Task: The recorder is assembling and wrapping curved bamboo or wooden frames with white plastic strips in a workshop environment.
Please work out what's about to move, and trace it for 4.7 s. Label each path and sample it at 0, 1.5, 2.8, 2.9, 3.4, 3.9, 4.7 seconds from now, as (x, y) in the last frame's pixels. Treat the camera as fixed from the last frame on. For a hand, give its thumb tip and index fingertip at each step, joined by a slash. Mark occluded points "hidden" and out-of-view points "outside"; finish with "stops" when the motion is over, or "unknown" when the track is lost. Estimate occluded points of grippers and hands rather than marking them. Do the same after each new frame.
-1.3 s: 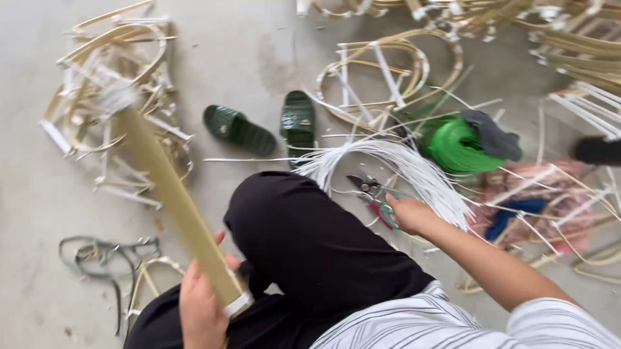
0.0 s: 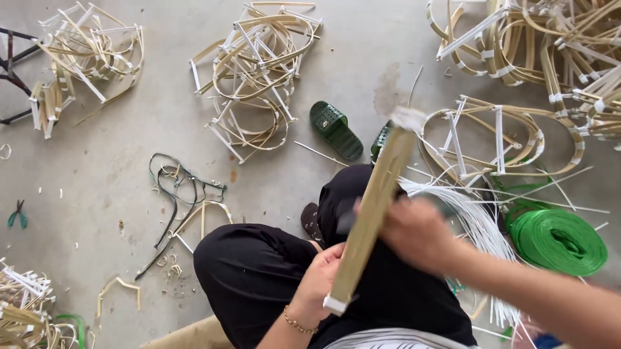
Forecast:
U-shaped bamboo frame with white crossbar: (374, 213) (426, 201) (346, 248) (349, 250) (341, 254) (333, 242) (313, 296)
gray cloth: (412, 207) (403, 228) (585, 216) stops
left hand: (354, 254)/(365, 248) (381, 268)/(363, 232) (280, 221)/(266, 202) (279, 219)/(272, 199) (265, 253)/(283, 223) (324, 209)/(326, 200) (360, 298)/(360, 285)
right hand: (388, 222)/(365, 199) (400, 228)/(392, 211) (395, 244)/(387, 203) (398, 255)/(390, 212) (393, 211)/(381, 200) (404, 168)/(395, 174) (387, 272)/(399, 289)

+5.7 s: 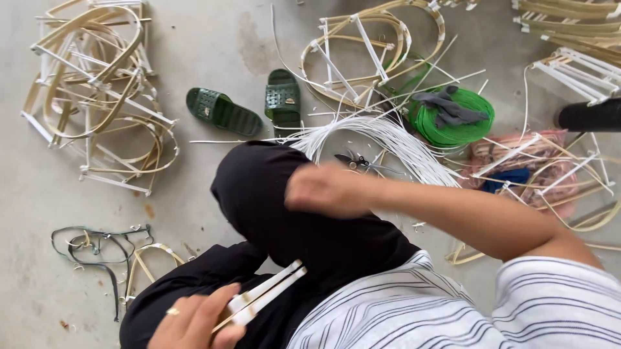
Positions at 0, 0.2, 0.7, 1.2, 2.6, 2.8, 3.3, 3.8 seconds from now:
U-shaped bamboo frame with white crossbar: (243, 305) (240, 300) (231, 308) (172, 327) (251, 316) (256, 310) (200, 314) hidden
red-handled pruning shears: (359, 164) (365, 169) (358, 162) (295, 197) (307, 249) (310, 246) (346, 165) (381, 173)
left hand: (241, 314)/(229, 286) (222, 318)/(208, 289) (182, 322)/(180, 302) (177, 273)/(191, 256) (217, 286)/(228, 273) (223, 278)/(233, 270) (173, 259)/(185, 243) (151, 219)/(141, 211)
right hand: (302, 196)/(303, 196) (363, 175)/(368, 160) (374, 172)/(371, 160) (325, 179)/(291, 157) (341, 283)/(292, 241) (340, 279)/(296, 238) (357, 208)/(339, 177) (390, 184)/(389, 165)

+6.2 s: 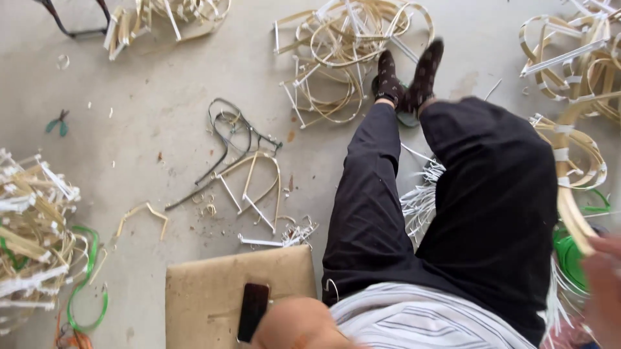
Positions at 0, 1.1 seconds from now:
black smartphone: (253, 310) (237, 312)
left hand: (330, 236)/(321, 199) (259, 301)/(224, 305)

